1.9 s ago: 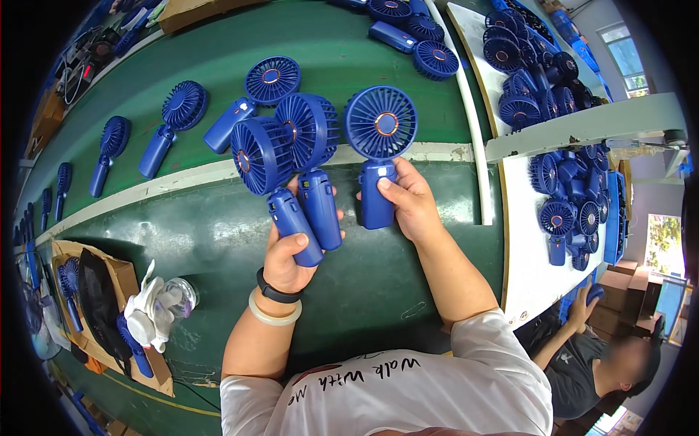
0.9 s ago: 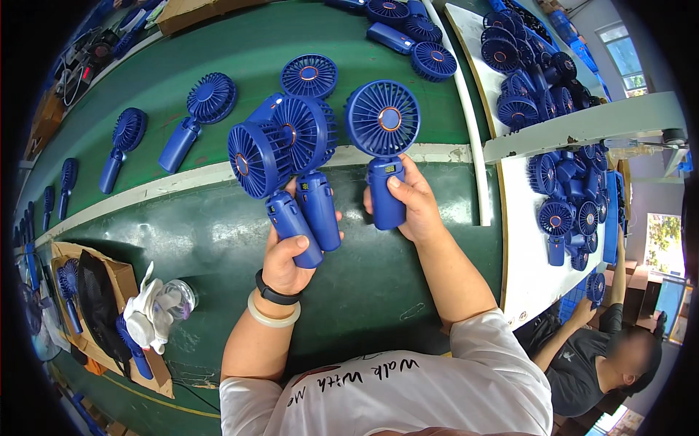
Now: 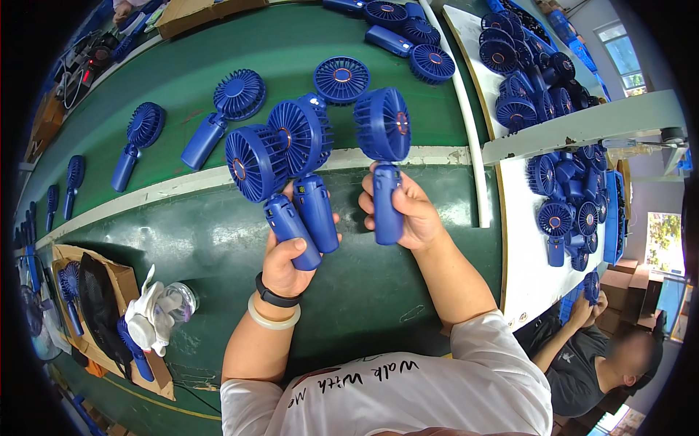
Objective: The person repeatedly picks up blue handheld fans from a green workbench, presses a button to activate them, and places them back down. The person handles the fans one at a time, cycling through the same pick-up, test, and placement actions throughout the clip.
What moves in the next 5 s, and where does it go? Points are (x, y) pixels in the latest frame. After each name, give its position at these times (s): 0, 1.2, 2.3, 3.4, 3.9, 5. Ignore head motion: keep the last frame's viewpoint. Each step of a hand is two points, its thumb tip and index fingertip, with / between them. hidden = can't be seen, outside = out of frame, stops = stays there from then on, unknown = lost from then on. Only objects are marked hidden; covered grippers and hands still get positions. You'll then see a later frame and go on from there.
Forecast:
pair of blue handheld fans: (287, 180) (285, 183) (380, 187) (544, 259) (547, 240) (542, 243)
blue handheld fan: (386, 161) (378, 161) (340, 157) (556, 212) (565, 225) (559, 226)
blue handheld fan: (226, 112) (226, 112) (226, 112) (326, 175) (369, 219) (253, 201)
left hand: (303, 242)/(296, 183) (320, 250)/(304, 188) (372, 268)/(344, 200) (353, 242)/(339, 206) (314, 231)/(355, 234) (303, 221)/(276, 195)
right hand: (399, 184)/(368, 165) (373, 190)/(367, 171) (379, 241)/(350, 185) (519, 289)/(528, 249) (541, 249)/(567, 237) (350, 283)/(351, 285)

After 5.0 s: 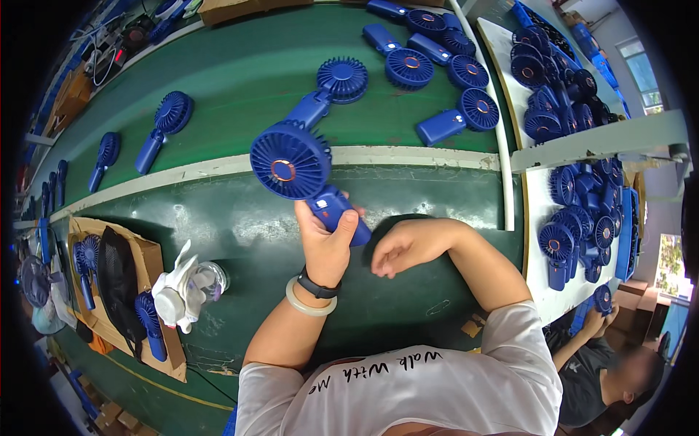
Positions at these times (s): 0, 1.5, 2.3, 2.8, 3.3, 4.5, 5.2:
blue handheld fan: (307, 183) (339, 177) (325, 187) (335, 182) (338, 197) (328, 201) (334, 208)
blue handheld fan: (329, 92) (412, 141) (401, 149) (371, 174) (377, 182) (364, 176) (370, 174)
blue handheld fan: (461, 117) (461, 117) (461, 117) (460, 115) (485, 123) (412, 159) (400, 153)
left hand: (350, 207)/(324, 181) (351, 199)/(343, 179) (377, 227)/(364, 190) (370, 232)/(361, 184) (382, 252)/(383, 195) (372, 253)/(364, 188) (387, 253)/(379, 194)
right hand: (386, 271)/(386, 274) (417, 170)/(406, 147) (398, 172)/(391, 154) (417, 139)/(428, 125) (487, 156)/(498, 137) (408, 184)/(403, 164) (390, 213)/(393, 161)

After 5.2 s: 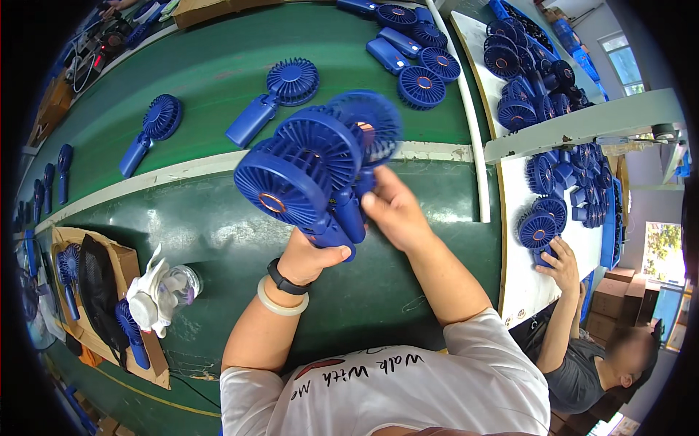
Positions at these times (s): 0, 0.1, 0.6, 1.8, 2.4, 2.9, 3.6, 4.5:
blue handheld fan: (295, 205) (303, 216) (421, 166) (412, 157) (433, 157) (505, 243) (544, 218) (544, 218)
blue handheld fan: (330, 169) (322, 168) (386, 151) (390, 144) (417, 143) (493, 209) (562, 215) (562, 215)
blue handheld fan: (367, 147) (341, 130) (350, 149) (367, 143) (395, 138) (492, 195) hidden (573, 217)
blue handheld fan: (275, 99) (275, 99) (275, 99) (275, 99) (274, 137) (332, 182) (309, 192) (294, 175)
blue handheld fan: (408, 75) (408, 75) (408, 75) (408, 75) (408, 75) (408, 75) (408, 75) (395, 161)
left hand: (354, 250)/(345, 190) (362, 250)/(350, 199) (356, 229)/(328, 174) (315, 180)/(308, 144) (264, 161)/(278, 152) (348, 222)/(339, 187) (349, 222)/(324, 187) (287, 216)/(320, 178)
right hand: (356, 209)/(360, 156) (336, 253)/(359, 161) (439, 194)/(359, 154) (432, 172)/(364, 144) (451, 180)/(380, 135) (484, 278)/(484, 227) (511, 216)/(520, 204) (432, 170)/(423, 123)

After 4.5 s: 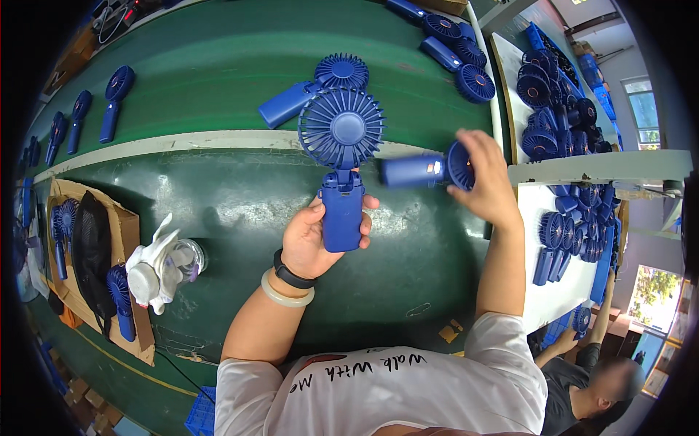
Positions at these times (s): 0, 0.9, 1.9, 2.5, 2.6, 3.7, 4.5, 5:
blue handheld fan: (342, 163) (348, 182) (339, 177) (337, 180) (337, 179) (327, 179) (325, 175) (318, 172)
blue handheld fan: (439, 169) (463, 186) (419, 144) (418, 143) (418, 143) (398, 154) (347, 156) (346, 157)
blue handheld fan: (318, 87) (318, 87) (318, 87) (318, 87) (318, 87) (318, 87) (318, 87) (427, 100)
left hand: (319, 204)/(355, 172) (359, 204)/(360, 177) (349, 201)/(349, 177) (343, 203)/(343, 181) (343, 204)/(343, 181) (356, 232)/(345, 192) (353, 235)/(338, 168) (355, 234)/(335, 167)
right hand: (457, 183)/(459, 137) (461, 223)/(482, 198) (416, 195)/(403, 148) (451, 171)/(406, 147) (451, 169)/(405, 147) (400, 179)/(390, 158) (409, 152)/(414, 131) (416, 127)/(434, 115)

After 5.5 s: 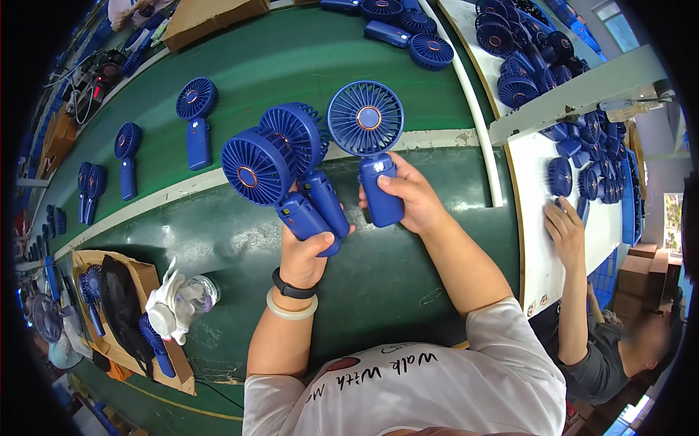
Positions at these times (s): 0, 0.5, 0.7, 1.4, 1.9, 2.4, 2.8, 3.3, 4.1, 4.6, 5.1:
blue handheld fan: (277, 193) (276, 195) (276, 194) (295, 201) (394, 167) (411, 152) (411, 152) (390, 166) stops
blue handheld fan: (308, 165) (305, 168) (305, 167) (335, 169) (352, 150) (373, 143) (373, 143) (349, 162) stops
blue handheld fan: (371, 150) (375, 151) (374, 151) (372, 150) (325, 151) (340, 150) (340, 149) (318, 171) stops
left hand: (333, 235)/(307, 180) (331, 237)/(304, 183) (332, 237)/(303, 183) (353, 249)/(335, 194) (380, 255)/(317, 177) (366, 242)/(345, 182) (363, 241)/(343, 183) (373, 240)/(366, 199) (374, 244)/(359, 213) stops
right hand: (378, 184)/(366, 157) (374, 178)/(363, 159) (374, 180)/(363, 158) (364, 185)/(360, 155) (390, 215)/(353, 176) (435, 170)/(362, 159) (433, 170)/(361, 159) (394, 202)/(354, 186) (397, 201)/(355, 185) (397, 200)/(354, 185) (399, 196)/(360, 187)

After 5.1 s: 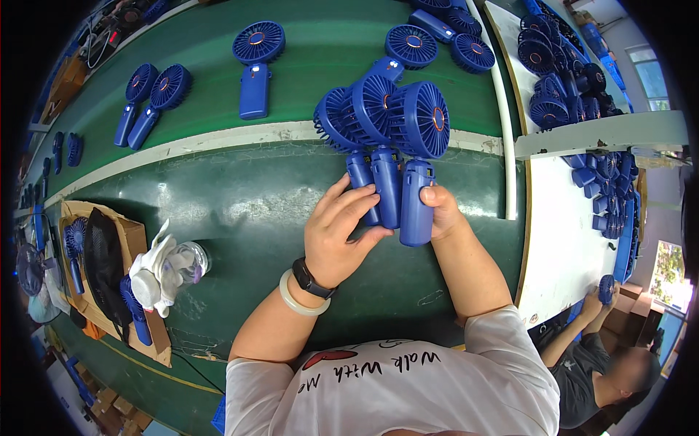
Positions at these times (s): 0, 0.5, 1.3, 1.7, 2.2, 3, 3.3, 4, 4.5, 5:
blue handheld fan: (419, 157) (419, 156) (410, 170) (408, 173) (407, 171) (509, 211) (561, 255) (571, 244) stops
blue handheld fan: (379, 145) (379, 143) (364, 156) (362, 157) (362, 157) (488, 186) (562, 227) (587, 246) stops
blue handheld fan: (347, 148) (347, 148) (333, 155) (331, 156) (331, 156) (460, 189) (545, 229) (595, 259) stops
blue handheld fan: (161, 102) (161, 102) (161, 102) (161, 102) (161, 102) (161, 102) (161, 102) (161, 102) (310, 54) (358, 252)
left hand: (387, 233)/(376, 196) (388, 231)/(379, 194) (367, 212)/(363, 210) (364, 209)/(362, 209) (353, 202)/(349, 206) (367, 200)/(365, 208) (380, 212)/(379, 218) (369, 239)/(384, 204) (277, 95)/(264, 63) (393, 289)/(399, 270)
right hand: (423, 190)/(381, 173) (424, 189)/(384, 170) (410, 219)/(369, 187) (407, 223)/(367, 189) (409, 217)/(370, 184) (518, 207)/(459, 179) (533, 268)/(543, 234) (426, 147)/(430, 131) (384, 156)/(386, 130) (350, 259)/(333, 234)

